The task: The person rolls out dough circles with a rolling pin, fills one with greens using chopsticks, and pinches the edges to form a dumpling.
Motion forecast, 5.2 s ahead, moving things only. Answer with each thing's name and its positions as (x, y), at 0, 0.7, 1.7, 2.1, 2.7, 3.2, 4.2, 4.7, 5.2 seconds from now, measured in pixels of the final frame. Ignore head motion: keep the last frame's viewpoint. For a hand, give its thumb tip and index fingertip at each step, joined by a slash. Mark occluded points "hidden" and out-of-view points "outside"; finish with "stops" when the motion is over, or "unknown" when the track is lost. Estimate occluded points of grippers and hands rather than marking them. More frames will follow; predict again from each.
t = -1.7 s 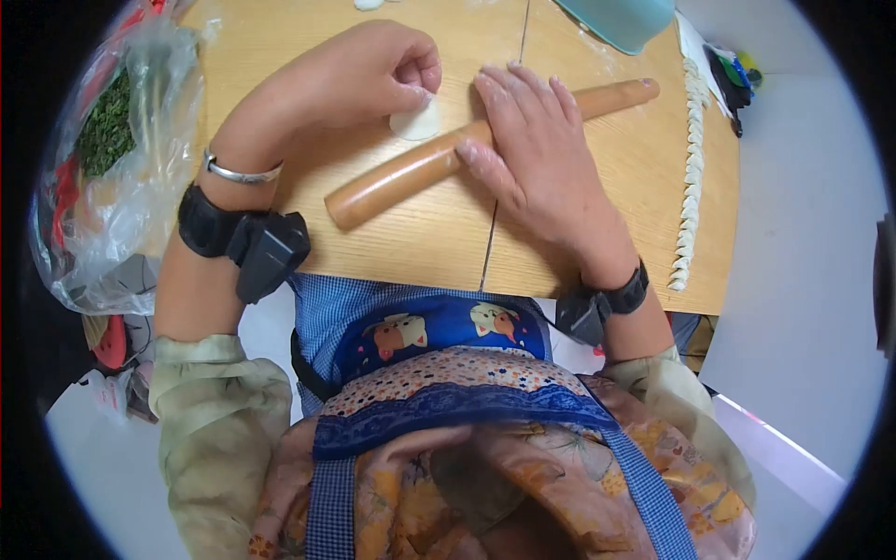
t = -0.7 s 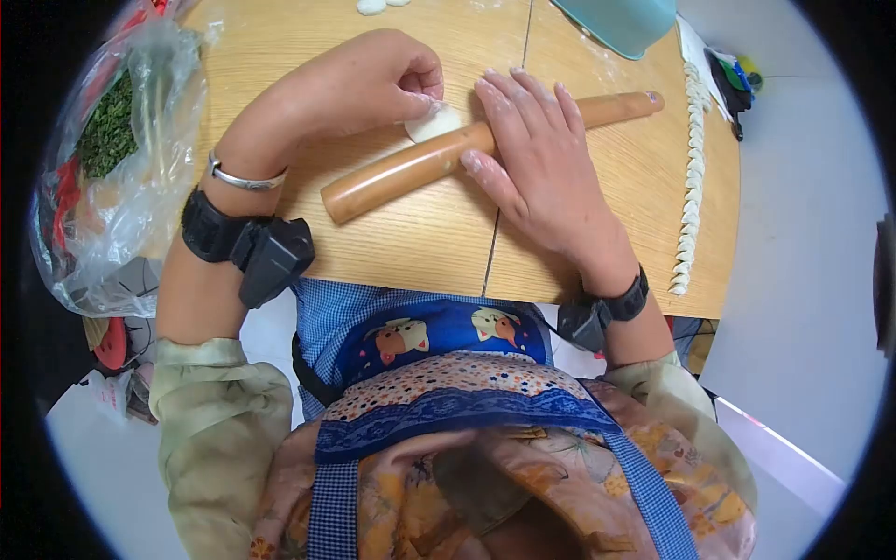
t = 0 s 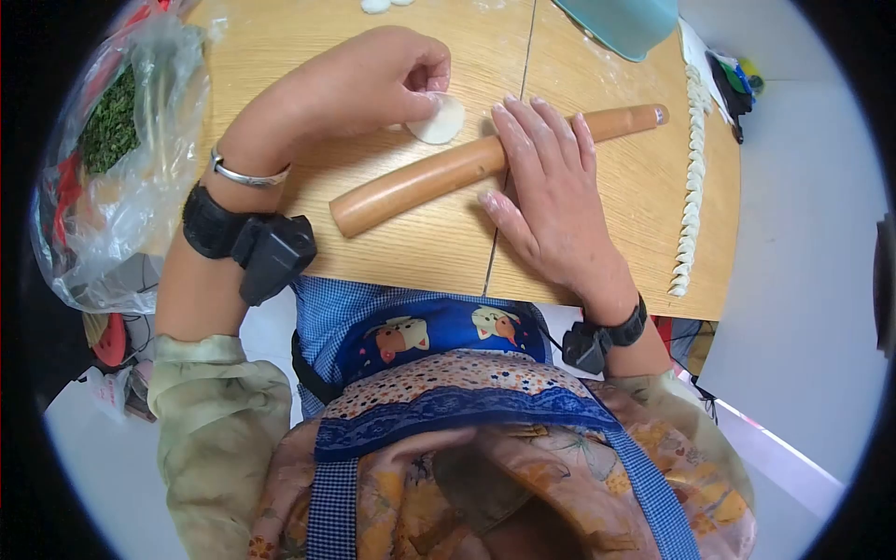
wooden rolling pin: (504, 151) (490, 119) (490, 120) (507, 153) (485, 107) (504, 149) (492, 126) (485, 129) (488, 104)
round dough wrapper: (435, 118) (431, 105) (432, 106) (438, 113) (444, 108) (449, 103) (431, 102) (422, 107) (429, 89)
left hand: (429, 106)/(426, 97) (432, 102)/(422, 97) (426, 94)/(414, 89) (446, 103)/(436, 101) (440, 79)/(419, 84) (449, 96)/(444, 93) (426, 84)/(411, 84) (422, 97)/(414, 94) (434, 80)/(404, 88)
right hand: (482, 192)/(500, 115) (457, 133)/(475, 66) (457, 137)/(479, 71) (486, 195)/(510, 118) (445, 95)/(467, 41) (487, 187)/(508, 115) (475, 154)/(496, 82) (475, 153)/(495, 81) (461, 103)/(483, 44)

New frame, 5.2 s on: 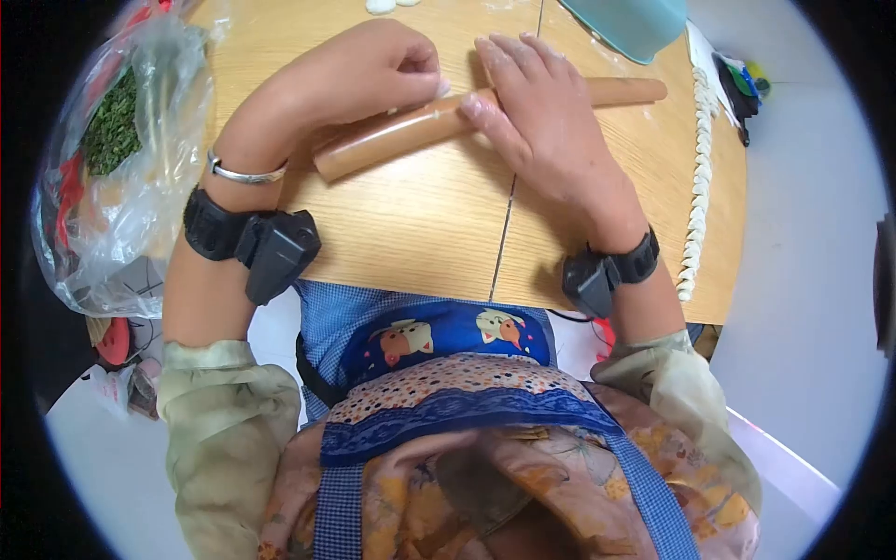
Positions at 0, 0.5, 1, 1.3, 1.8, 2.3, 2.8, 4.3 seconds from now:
wooden rolling pin: (494, 108) (508, 142) (492, 103) (505, 137) (508, 133) (495, 101) (512, 136) hidden
round dough wrapper: (435, 92) (432, 115) (439, 84) (433, 111) (428, 110) (433, 91) (448, 128) (437, 103)
left hand: (440, 83)/(410, 91) (439, 99)/(426, 96) (441, 78)/(417, 82) (427, 95)/(416, 86) (442, 80)/(436, 83) (435, 80)/(419, 81) (440, 75)/(400, 107) (435, 91)/(428, 73)
right hand: (468, 107)/(490, 47) (493, 182)/(517, 102) (462, 96)/(483, 39) (492, 183)/(513, 102) (491, 171)/(509, 97) (462, 96)/(483, 36) (489, 179)/(517, 97) unknown

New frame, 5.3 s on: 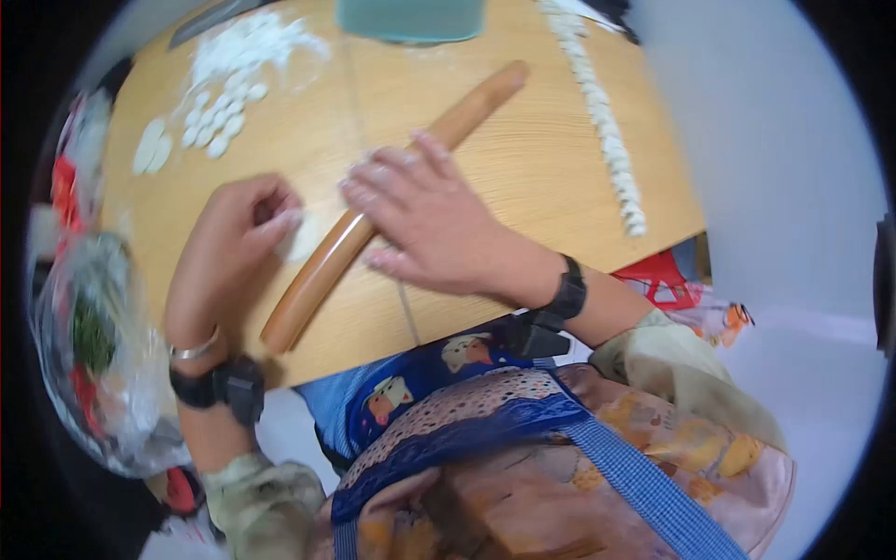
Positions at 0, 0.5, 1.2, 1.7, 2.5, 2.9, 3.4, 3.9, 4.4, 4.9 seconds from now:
wooden rolling pin: (385, 189) (339, 192) (356, 210) (319, 186) (362, 222) (323, 189) (327, 197) (344, 205) (345, 205) (315, 173)
round dough wrapper: (297, 235) (279, 224) (282, 225) (267, 216) (279, 229) (265, 215) (277, 216) (265, 218) stops
left hand: (294, 219)/(290, 218) (276, 198)/(274, 203) (274, 208)/(268, 206) (270, 185)/(261, 193) (280, 207)/(280, 203) (256, 172)/(256, 180) (264, 206)/(258, 197) (247, 206)/(245, 191) (266, 201)/(273, 192) (250, 165)/(254, 171)
right hand: (366, 255)/(353, 181) (316, 209)/(309, 152) (353, 252)/(336, 183) (284, 205)/(281, 141) (367, 275)/(342, 195) (294, 204)/(285, 153) (307, 208)/(283, 156) (349, 252)/(318, 187) (348, 251)/(319, 188) (269, 173)/(264, 132)

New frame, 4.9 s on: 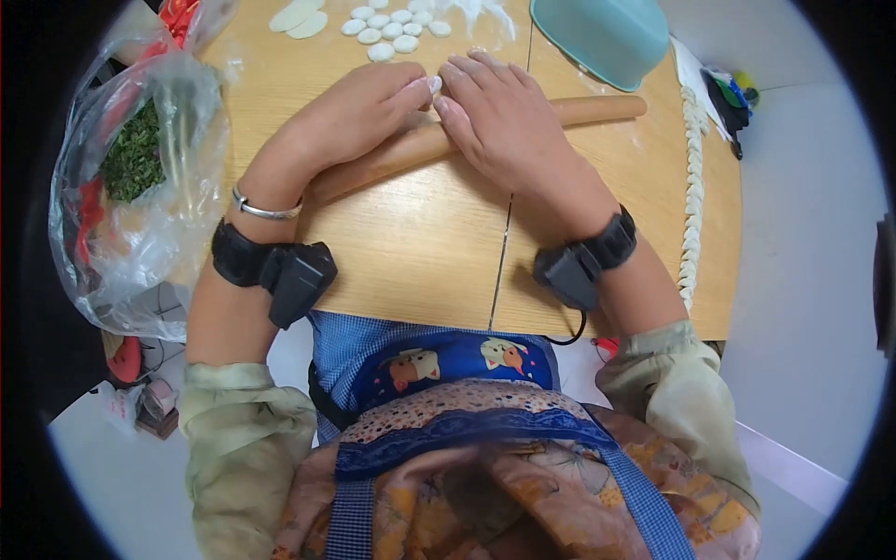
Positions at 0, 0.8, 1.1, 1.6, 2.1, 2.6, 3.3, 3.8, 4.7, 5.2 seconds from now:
wooden rolling pin: (479, 132) (497, 176) (487, 143) (492, 163) (501, 178) (500, 180) (473, 144) (488, 173) (494, 183) (504, 196)
round dough wrapper: (415, 140) (414, 133) (413, 129) (409, 133) (407, 139) (410, 149) (413, 139) (419, 159) (412, 152) (414, 148)
left hand: (432, 88)/(420, 96) (416, 117)/(423, 96) (423, 79)/(414, 83) (405, 116)/(410, 100) (408, 126)/(406, 115) (408, 135)/(407, 124) (410, 131)/(397, 133) (406, 130)/(393, 131) (403, 129)/(390, 129) (420, 135)/(413, 123)
right hand: (441, 106)/(448, 68) (475, 216)/(488, 145) (452, 142)/(463, 88) (463, 202)/(478, 123) (470, 224)/(482, 147) (471, 220)/(480, 148) (433, 135)/(445, 85) (456, 206)/(470, 133) (470, 228)/(479, 158) (474, 234)/(487, 172)

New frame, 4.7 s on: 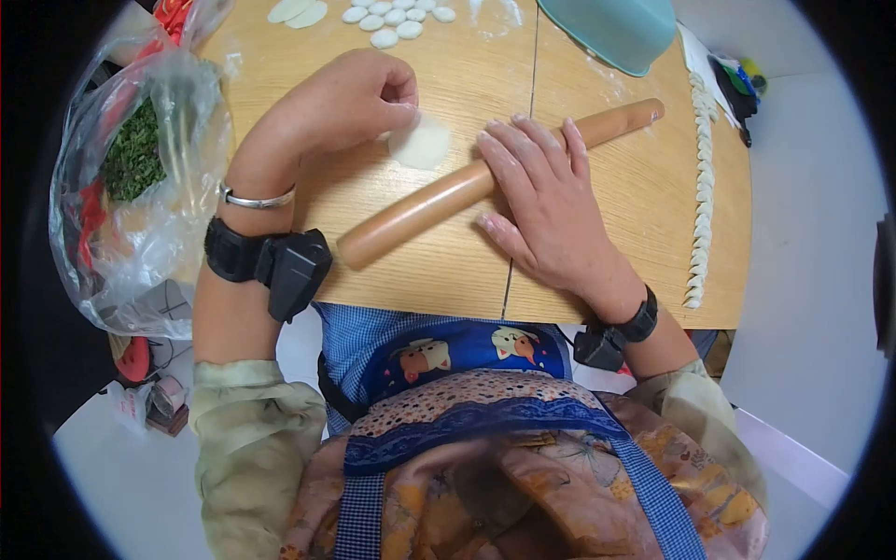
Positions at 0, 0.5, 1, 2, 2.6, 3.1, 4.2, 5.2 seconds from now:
wooden rolling pin: (504, 169) (512, 183) (498, 162) (493, 155) (514, 190) (522, 186) (537, 176) (471, 71)
round dough wrapper: (419, 140) (419, 135) (423, 139) (426, 135) (424, 131) (447, 92) outside outside
left hand: (408, 116)/(395, 117) (426, 122)/(419, 110) (422, 118)/(407, 117) (421, 110)/(404, 113) (421, 106)/(406, 111) (442, 73)/(440, 75) outside (445, 238)/(428, 175)
right hand: (480, 216)/(488, 145) (485, 222)/(497, 158) (466, 183)/(480, 120) (468, 170)/(480, 102) (493, 233)/(492, 165) (502, 221)/(504, 169) (509, 223)/(510, 177) (559, 192)/(587, 132)

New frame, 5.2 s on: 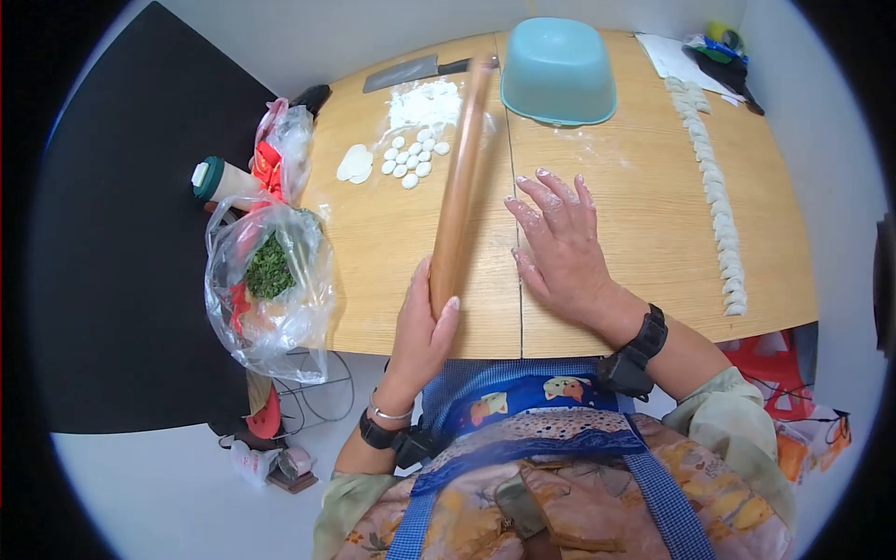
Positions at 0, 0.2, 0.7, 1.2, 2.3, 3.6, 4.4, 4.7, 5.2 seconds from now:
wooden rolling pin: (459, 189) (457, 182) (507, 171) (495, 166) stops
round dough wrapper: (356, 161) (356, 161) (356, 161) (356, 161) (347, 171) (565, 220) (570, 204) stops
round dough wrapper: (344, 168) (344, 168) (344, 168) (344, 168) (344, 168) (566, 227) hidden hidden hidden
round dough wrapper: (360, 176) (360, 176) (360, 176) (360, 176) (360, 176) (360, 176) (360, 176) (350, 203) (400, 224)
plastic bag of chopped greens: (272, 277) (272, 277) (272, 277) (263, 285) (255, 288) (281, 280) (265, 283) stops
left hand: (455, 303)/(440, 266) (467, 267)/(442, 225) (518, 257)/(499, 211) (330, 289)/(304, 271) (346, 282)/(326, 266) (349, 283)/(346, 263) (350, 285)/(341, 264) (352, 287)/(342, 265) (355, 283)/(348, 262)
right hand: (520, 253)/(511, 207) (522, 260)/(511, 215) (529, 247)/(510, 215) (538, 228)/(513, 196) (344, 177)/(351, 161) (560, 217)/(557, 203) (355, 202)/(367, 186) (341, 212)/(353, 190) (386, 241)/(370, 212)

